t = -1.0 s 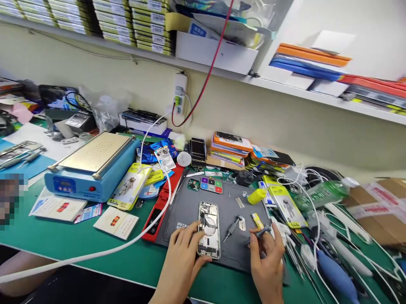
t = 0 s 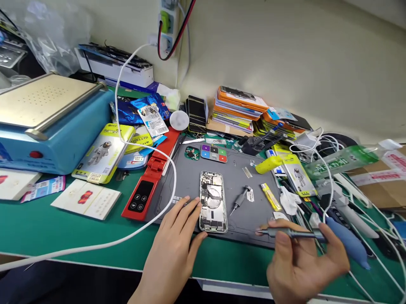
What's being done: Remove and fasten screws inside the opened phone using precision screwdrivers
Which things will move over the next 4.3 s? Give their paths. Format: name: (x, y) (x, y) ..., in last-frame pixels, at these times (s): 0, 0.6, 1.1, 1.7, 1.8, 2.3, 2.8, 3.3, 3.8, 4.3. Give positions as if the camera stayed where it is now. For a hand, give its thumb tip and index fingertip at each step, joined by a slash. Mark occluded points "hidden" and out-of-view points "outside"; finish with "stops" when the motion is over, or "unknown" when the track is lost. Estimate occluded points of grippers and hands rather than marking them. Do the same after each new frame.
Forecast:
gray metal precision screwdriver: (293, 234) (226, 224) (226, 225) (226, 213) (227, 209) (224, 201) (223, 202) (221, 203) (221, 203) (226, 201)
left hand: (201, 227)/(204, 204) (199, 226)/(203, 203) (199, 224)/(202, 205) (191, 221)/(200, 205) (190, 221)/(200, 205) (196, 222)/(199, 205) (196, 220)/(200, 204) (195, 219)/(200, 204) (194, 212)/(200, 202) (197, 208)/(201, 200)
right hand: (273, 226)/(314, 219) (222, 226)/(236, 206) (222, 227)/(232, 212) (221, 216)/(235, 197) (220, 213)/(234, 193) (219, 207)/(229, 186) (218, 207)/(229, 186) (215, 207)/(224, 189) (219, 212)/(227, 190) (221, 208)/(237, 187)

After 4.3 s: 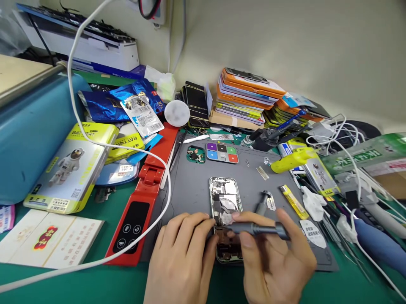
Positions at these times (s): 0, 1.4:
slim black hand tool: (210, 234) (202, 238)
left hand: (211, 234)/(215, 222) (213, 236)/(219, 232)
right hand: (245, 234)/(275, 212) (240, 231)/(266, 210)

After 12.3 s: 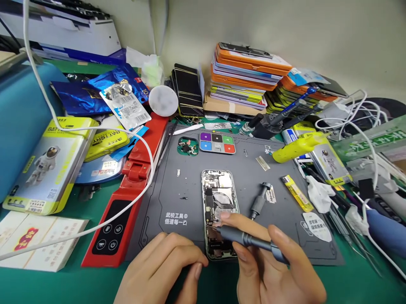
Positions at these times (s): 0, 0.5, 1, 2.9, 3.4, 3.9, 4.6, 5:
gray metal precision screwdriver: (249, 241) (243, 235) (279, 244) (240, 193) stops
dark precision screwdriver with silver rings: hidden hidden hidden hidden hidden (357, 218) (255, 257) (247, 256)
slim black hand tool: hidden hidden (188, 257) hidden (193, 247) (195, 250) (194, 252) (193, 246)
right hand: (238, 241)/(263, 228) (235, 239)/(258, 222) (273, 242)/(310, 221) (272, 203)/(269, 182) (334, 222)/(342, 219) (361, 223)/(366, 229) (250, 250)/(273, 241) (247, 258)/(267, 255)

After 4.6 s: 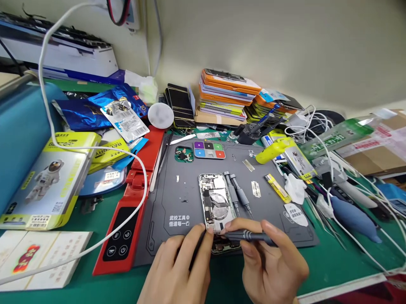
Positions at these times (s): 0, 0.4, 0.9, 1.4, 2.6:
dark precision screwdriver with silver rings: (249, 236) (242, 238) (241, 235) (243, 249) (244, 192)
right hand: (244, 236)/(259, 218) (243, 242)/(256, 229) (250, 236)/(253, 222) (253, 243)/(254, 239) (249, 181)/(243, 181)

